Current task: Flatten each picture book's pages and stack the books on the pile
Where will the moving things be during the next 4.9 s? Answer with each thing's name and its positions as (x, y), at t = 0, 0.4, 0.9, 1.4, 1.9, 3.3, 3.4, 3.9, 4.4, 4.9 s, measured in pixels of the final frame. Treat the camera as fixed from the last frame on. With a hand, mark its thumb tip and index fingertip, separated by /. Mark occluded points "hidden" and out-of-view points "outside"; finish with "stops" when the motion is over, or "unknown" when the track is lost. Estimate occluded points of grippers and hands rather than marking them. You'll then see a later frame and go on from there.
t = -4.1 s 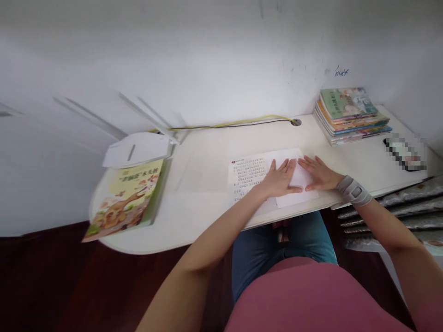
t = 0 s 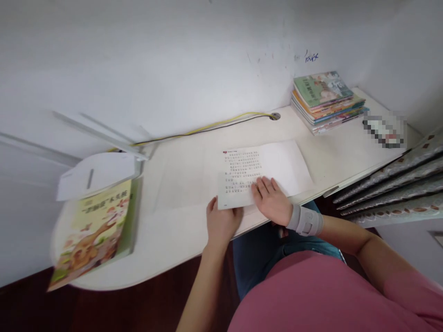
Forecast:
blue picture book: (260, 173) (264, 175) (263, 172) (291, 166) (291, 168) (285, 169) (290, 169) (289, 167) (286, 169) (286, 172)
clear plastic book cover: (299, 164) (299, 164) (299, 164) (299, 164) (299, 164) (299, 164) (299, 164) (239, 182) (234, 186) (234, 188)
left hand: (236, 204)/(236, 192) (235, 207)/(221, 183) (241, 194)/(244, 173) (280, 176)/(269, 162) (282, 180)/(268, 165) (285, 179)/(272, 165) (281, 180)/(270, 166) (252, 185)/(243, 173) (260, 188)/(243, 173) (263, 188)/(243, 173)
right hand: (259, 198)/(252, 186) (268, 199)/(260, 188) (263, 213)/(259, 181) (304, 161)/(298, 153) (308, 161)/(304, 153) (276, 162)/(267, 139) (266, 170)/(257, 147) (258, 172)/(251, 163) (254, 168)/(245, 154) (257, 161)/(255, 150)

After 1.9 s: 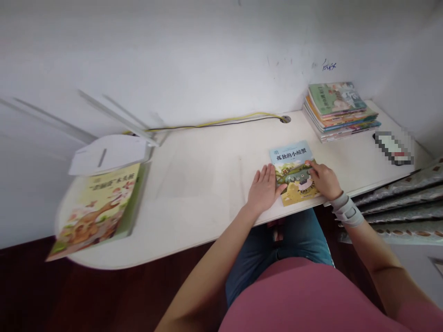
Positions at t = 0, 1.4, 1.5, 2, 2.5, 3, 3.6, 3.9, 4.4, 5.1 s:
blue picture book: (296, 172) (290, 174) (295, 174) (294, 171) (290, 173) (289, 176) (290, 178) stops
clear plastic book cover: (251, 182) (251, 182) (251, 182) (244, 180) (238, 183) (237, 185) (238, 187) (238, 187) (237, 189) (236, 194)
left hand: (285, 183)/(273, 167) (288, 183)/(276, 167) (284, 184)/(275, 168) (254, 184)/(247, 172) (262, 189)/(247, 171) (265, 189)/(248, 171) (265, 190)/(249, 172) (265, 190)/(249, 172) (266, 191)/(249, 172) (235, 179)/(242, 171)
right hand: (313, 169)/(310, 160) (282, 166)/(276, 142) (272, 172)/(265, 148) (262, 173)/(257, 163) (258, 168)/(252, 154) (262, 162)/(262, 150) (264, 165)/(267, 159) (265, 167)/(267, 159) (262, 168)/(263, 157) (263, 164)/(261, 158)

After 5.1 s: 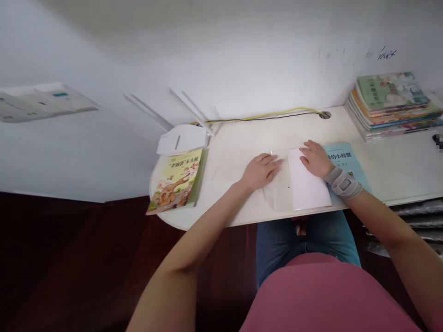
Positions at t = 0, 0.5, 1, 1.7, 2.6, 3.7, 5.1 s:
blue picture book: (327, 176) (324, 177) (324, 176) (325, 175) (322, 177) (320, 176) (334, 167)
clear plastic book cover: (279, 183) (281, 178) (280, 179) (280, 179) (280, 179) (280, 179) (318, 138)
left hand: (277, 169)/(282, 162) (275, 160)/(286, 153) (276, 171)/(278, 162) (327, 206)/(331, 190) (320, 207)/(324, 191) (314, 206)/(321, 193) (323, 171)/(319, 142)
right hand: (302, 157)/(299, 151) (301, 157)/(298, 153) (300, 155)/(296, 149) (305, 158)/(304, 146) (301, 165)/(301, 147) (305, 162)/(304, 147) (365, 175)/(356, 152)

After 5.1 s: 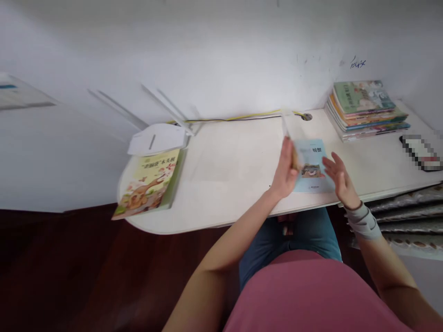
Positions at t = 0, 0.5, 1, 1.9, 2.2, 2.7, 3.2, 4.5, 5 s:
blue picture book: (309, 166) (303, 165) (308, 169) (309, 172) (309, 172) (296, 167) (294, 167) stops
clear plastic book cover: (292, 138) (314, 165) (319, 167) (310, 164) (309, 166) (296, 164) (294, 165) stops
left hand: (295, 169)/(295, 143) (297, 160)/(295, 153) (321, 175)/(305, 156) (284, 166)/(277, 170) (292, 146)/(286, 151) (267, 148)/(265, 145) (297, 165)/(287, 153) (264, 153)/(259, 143) (268, 154)/(266, 152)
right hand: (337, 173)/(331, 153) (314, 187)/(309, 172) (343, 157)/(327, 161) (316, 148)/(318, 141) (336, 154)/(343, 164) (315, 144)/(313, 141) (315, 142)/(313, 136) (302, 152)/(301, 146) (311, 146)/(309, 148)

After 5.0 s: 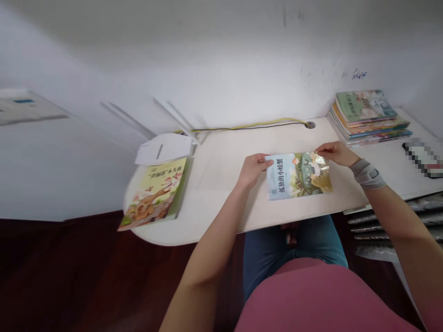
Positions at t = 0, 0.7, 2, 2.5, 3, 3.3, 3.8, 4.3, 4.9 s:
blue picture book: (298, 174) (300, 176) (302, 178) (302, 178) (306, 170) (353, 108) (366, 103) (369, 100) (363, 105)
clear plastic book cover: (298, 172) (300, 176) (302, 178) (302, 178) (306, 170) (353, 108) (366, 103) (369, 100) (363, 105)
left hand: (275, 162)/(273, 159) (273, 161)/(274, 159) (289, 168)/(283, 157) (277, 154)/(274, 159) (274, 180)/(267, 179) (305, 129)/(298, 127) (335, 113)/(334, 111) (343, 108)/(338, 105) (237, 175)/(232, 168)
right hand: (317, 153)/(314, 155) (317, 152)/(320, 154) (308, 167)/(308, 155) (309, 167)/(308, 156) (312, 161)/(309, 152) (327, 159)/(325, 153) (326, 157)/(323, 152) (328, 157)/(324, 151) (331, 159)/(327, 153)

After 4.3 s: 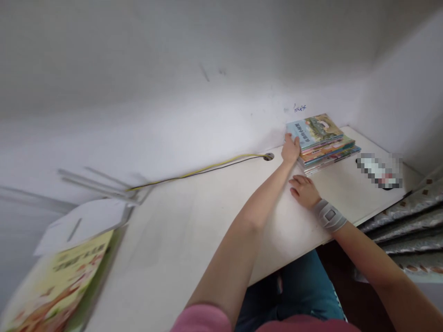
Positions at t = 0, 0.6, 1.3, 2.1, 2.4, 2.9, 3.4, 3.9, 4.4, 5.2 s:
yellow picture book: (62, 286) (62, 286) (62, 286) (62, 286) (62, 286) (38, 316) (88, 261) (225, 234) (221, 236) (235, 232)
clear plastic book cover: (156, 240) (154, 251) (221, 207) (255, 233) (257, 230) stops
left hand: (296, 138)/(292, 135) (186, 239)/(181, 230) (203, 266)/(183, 232) (207, 272)/(211, 251) (149, 273)/(139, 253) (59, 320)/(62, 311) outside (202, 246)/(206, 232) (198, 253)/(199, 235) (281, 241)/(282, 211)
right hand: (292, 189)/(289, 183) (297, 190)/(294, 182) (245, 250)/(255, 218) (279, 250)/(275, 229) (285, 236)/(284, 214) (291, 227)/(290, 211) (290, 228)/(288, 213) (289, 229)/(287, 218) (288, 229)/(286, 218) (288, 230)/(282, 218)

